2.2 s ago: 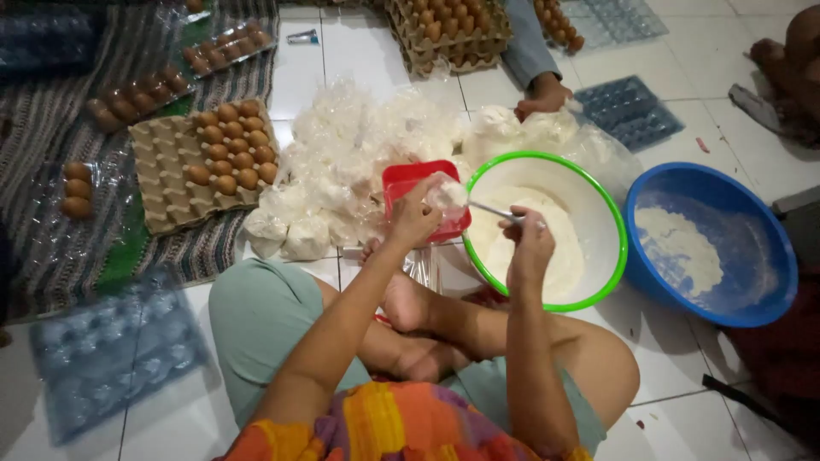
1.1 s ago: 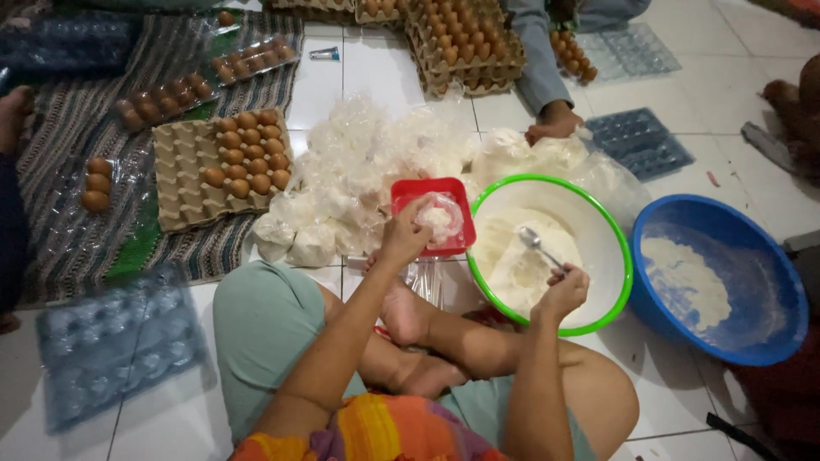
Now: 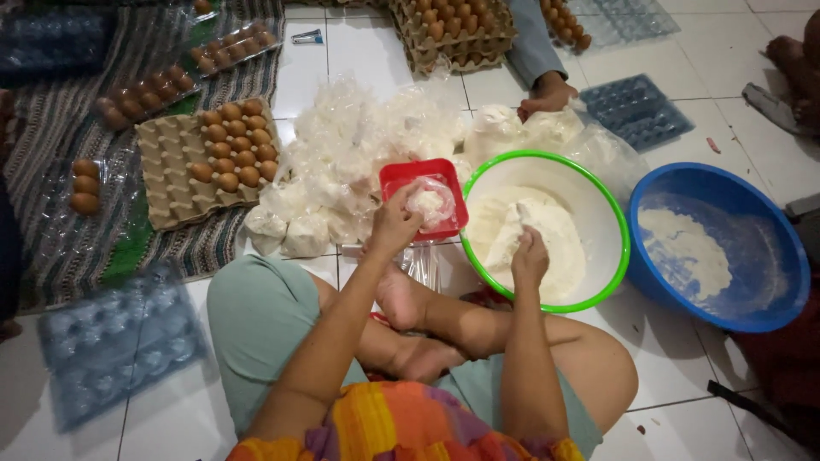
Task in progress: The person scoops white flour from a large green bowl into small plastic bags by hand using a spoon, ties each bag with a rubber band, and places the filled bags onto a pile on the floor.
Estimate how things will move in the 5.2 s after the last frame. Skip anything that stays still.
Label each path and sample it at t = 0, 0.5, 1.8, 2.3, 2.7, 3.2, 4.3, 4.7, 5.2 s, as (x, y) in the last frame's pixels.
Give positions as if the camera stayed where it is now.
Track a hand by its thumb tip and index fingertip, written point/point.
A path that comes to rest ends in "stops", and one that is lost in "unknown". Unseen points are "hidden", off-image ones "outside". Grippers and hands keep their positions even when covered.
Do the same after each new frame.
metal spoon: (524, 223) (501, 233) (527, 231) (534, 216) (495, 209) (472, 206) (511, 211) (504, 227) (502, 236)
small clear plastic bag of flour: (429, 204) (432, 204) (441, 198) (443, 199) (451, 199) (440, 191) (438, 198) stops
left hand: (418, 220)/(421, 182) (422, 221)/(425, 182) (435, 213)/(436, 175) (441, 213)/(443, 179) (443, 211)/(447, 177) (424, 202)/(430, 164) (419, 209)/(424, 169) stops
right hand: (530, 234)/(525, 227) (520, 236)/(512, 231) (562, 240)/(551, 234) (581, 233)/(566, 225) (540, 216)/(521, 210) (484, 221)/(476, 212) (516, 219)/(515, 214) (525, 229)/(514, 226) (528, 239)/(514, 235)

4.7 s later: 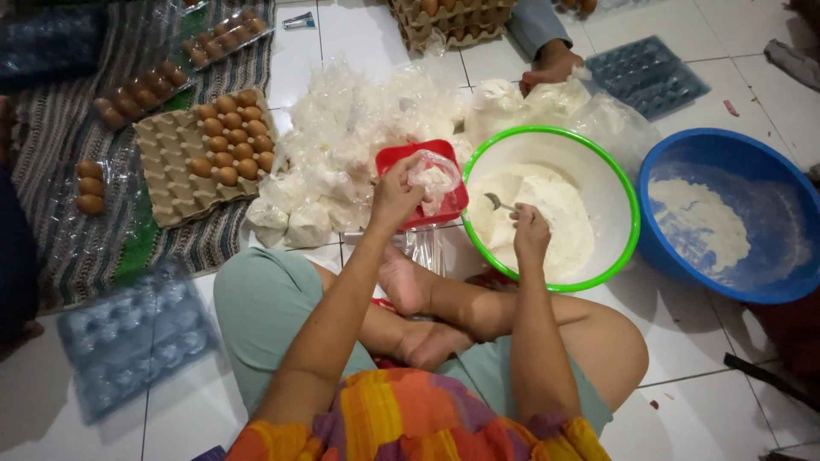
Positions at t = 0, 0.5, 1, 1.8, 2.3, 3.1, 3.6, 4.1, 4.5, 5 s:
metal spoon: (506, 207) (505, 216) (505, 216) (528, 203) (490, 196) (472, 181) (539, 202) (527, 218) (504, 225) (514, 243)
left hand: (415, 194)/(417, 152) (417, 199)/(419, 156) (417, 190)/(415, 147) (431, 200)/(438, 161) (435, 197)/(441, 159) (426, 191)/(424, 145) (428, 188)/(437, 151) (415, 179)/(427, 159) (417, 186)/(420, 150) (418, 192)/(413, 150)
right hand: (527, 209)/(516, 206) (531, 219)/(517, 215) (531, 218)/(518, 213) (569, 213)/(553, 206) (532, 198)/(512, 193) (504, 197)/(489, 189) (570, 206)/(556, 204) (540, 217)/(534, 216) (521, 218)/(512, 220) (535, 223)/(526, 230)

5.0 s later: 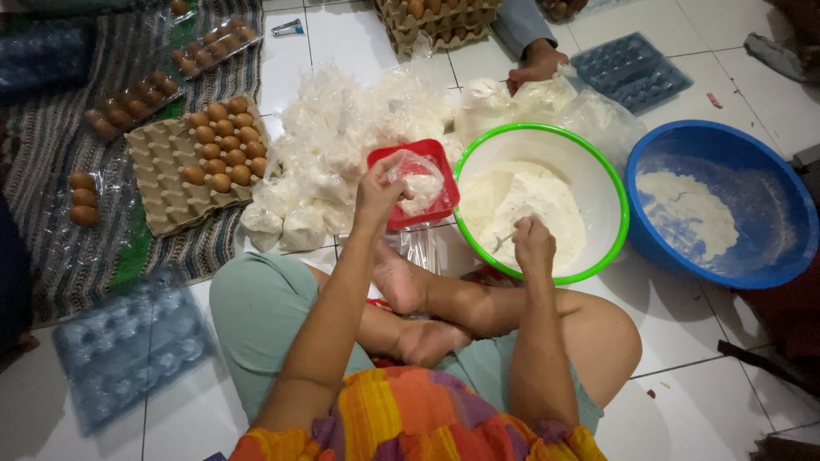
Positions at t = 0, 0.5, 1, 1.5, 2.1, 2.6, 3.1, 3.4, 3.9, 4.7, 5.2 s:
metal spoon: (506, 238) (497, 221) (497, 213) (517, 204) (506, 191) (463, 194) (481, 170) (535, 190) (497, 208) (501, 224) (492, 216)
small clear plastic bag of flour: (418, 184) (422, 182) (434, 181) (440, 186) (438, 189) (438, 188) (429, 179) stops
left hand: (408, 189)/(401, 148) (407, 196)/(404, 152) (422, 191)/(436, 152) (435, 197)/(447, 162) (446, 199)/(453, 163) (435, 190)/(445, 149) (415, 189)/(421, 145) (412, 190)/(418, 148) stops
right hand: (525, 218)/(517, 225) (522, 218)/(510, 216) (532, 214)/(519, 211) (558, 211)/(544, 206) (559, 198)/(539, 195) (483, 196)/(471, 192) (523, 195)/(506, 186) (575, 203)/(558, 200) (513, 211)/(505, 208) (523, 219)/(510, 220) (515, 214)/(502, 214)

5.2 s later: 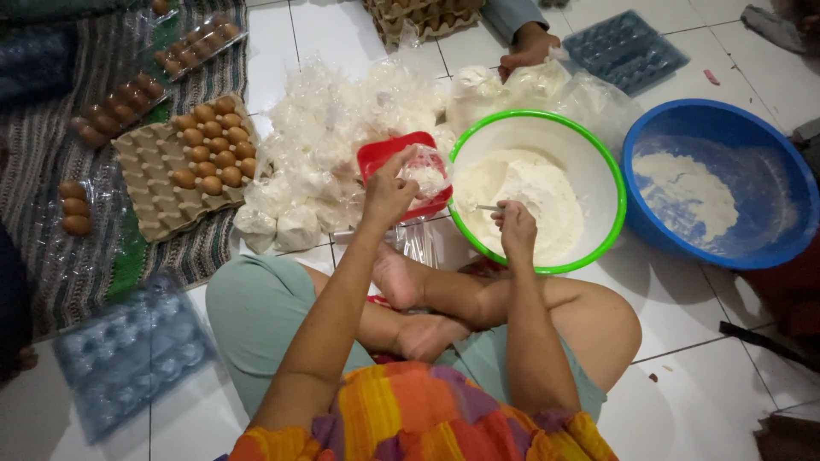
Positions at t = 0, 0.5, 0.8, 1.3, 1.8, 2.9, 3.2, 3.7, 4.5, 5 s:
metal spoon: (488, 207) (491, 201) (487, 199) (493, 200) (520, 188) (455, 166) (498, 150) (553, 191) (523, 190) (485, 202)
left hand: (408, 189)/(414, 147) (403, 186)/(403, 141) (404, 185)/(401, 138) (405, 185)/(421, 152) (425, 182)/(433, 148) (398, 172)/(401, 123) (403, 179)/(404, 132) (404, 180)/(407, 136) (408, 182)/(413, 135) (411, 185)/(417, 142)
right hand: (511, 204)/(498, 205) (517, 202)/(504, 201) (511, 200)/(498, 200) (523, 201)/(508, 198) (560, 198)/(543, 192) (479, 189)/(469, 179) (542, 185)/(528, 174) (571, 194)/(564, 194) (543, 197)/(536, 193) (504, 203)/(495, 201)

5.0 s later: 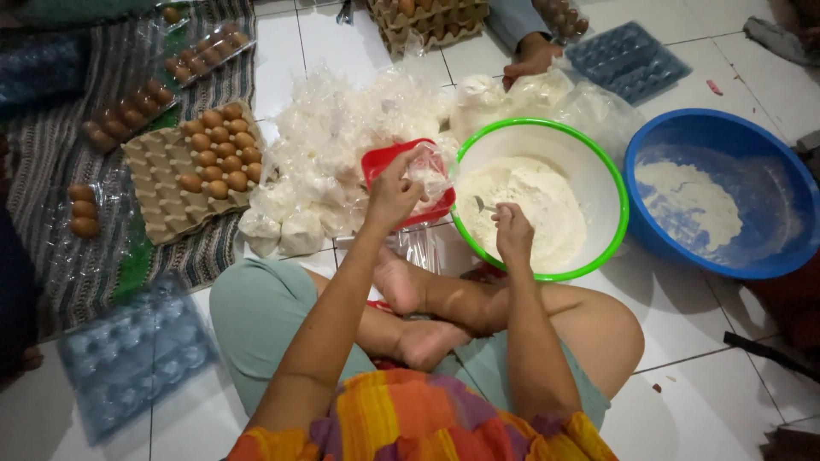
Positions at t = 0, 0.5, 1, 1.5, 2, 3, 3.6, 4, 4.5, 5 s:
metal spoon: (488, 207) (483, 210) (499, 207) (493, 219) (507, 210) (475, 180) (447, 154) (488, 154) (516, 204) (491, 215)
small clear plastic bag of flour: (429, 175) (435, 175) (436, 174) (437, 171) (436, 172) (446, 173) (416, 174) (400, 173) (437, 168) (438, 172)
left hand: (414, 189)/(421, 147) (422, 186)/(426, 146) (429, 181)/(442, 156) (435, 180)/(432, 173) (425, 184)/(434, 147) (440, 184)/(453, 148) (406, 160)/(403, 117) (363, 164)/(359, 132) (431, 184)/(438, 141) (424, 192)/(435, 150)
right hand: (506, 209)/(498, 207) (503, 211)/(493, 209) (531, 208)/(516, 206) (517, 212)/(504, 214) (542, 210)/(528, 207) (514, 176)/(494, 178) (467, 164)/(457, 160) (538, 165)/(519, 159) (540, 199)/(530, 202) (511, 207)/(499, 211)

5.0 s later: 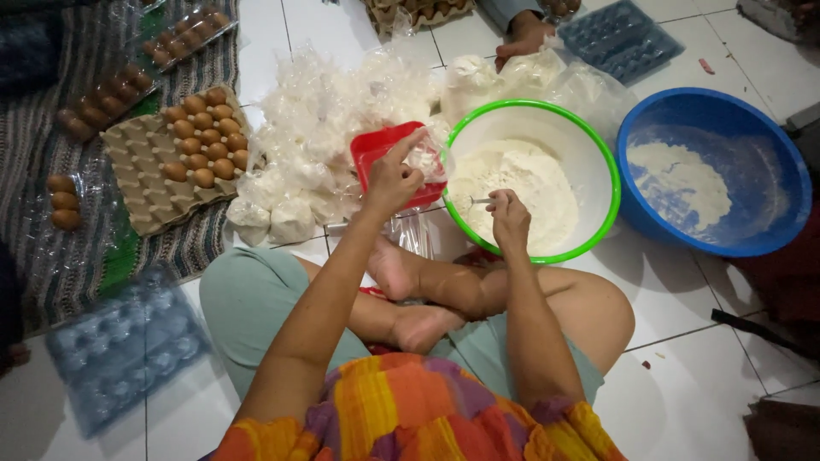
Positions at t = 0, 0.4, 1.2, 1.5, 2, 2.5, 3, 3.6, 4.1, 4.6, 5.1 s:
metal spoon: (482, 201) (484, 197) (518, 178) (504, 154) (433, 143) (497, 148) (493, 240) (489, 238) (485, 236) (485, 236) hidden
small clear plastic bag of flour: (427, 158) (422, 155) (423, 152) (427, 151) (411, 163) (405, 154) (411, 151) (413, 157) (408, 151) (406, 152) (410, 139)
left hand: (413, 178)/(423, 136) (407, 173)/(414, 127) (416, 169)/(422, 126) (422, 167)/(428, 126) (412, 142)/(410, 92) (388, 141)/(375, 93) (384, 130)/(373, 99) (413, 124)/(407, 137) (388, 110)/(377, 110) (397, 82)/(392, 74) (426, 119)/(430, 110)
right hand: (502, 192)/(490, 197) (511, 192)/(496, 194) (567, 180)/(546, 179) (567, 156)/(540, 153) (454, 151)/(445, 147) (535, 155)/(520, 152) (482, 253)/(490, 237) (435, 121)/(443, 124) (441, 100)/(448, 94) (389, 137)/(401, 67) (385, 50)/(396, 60)

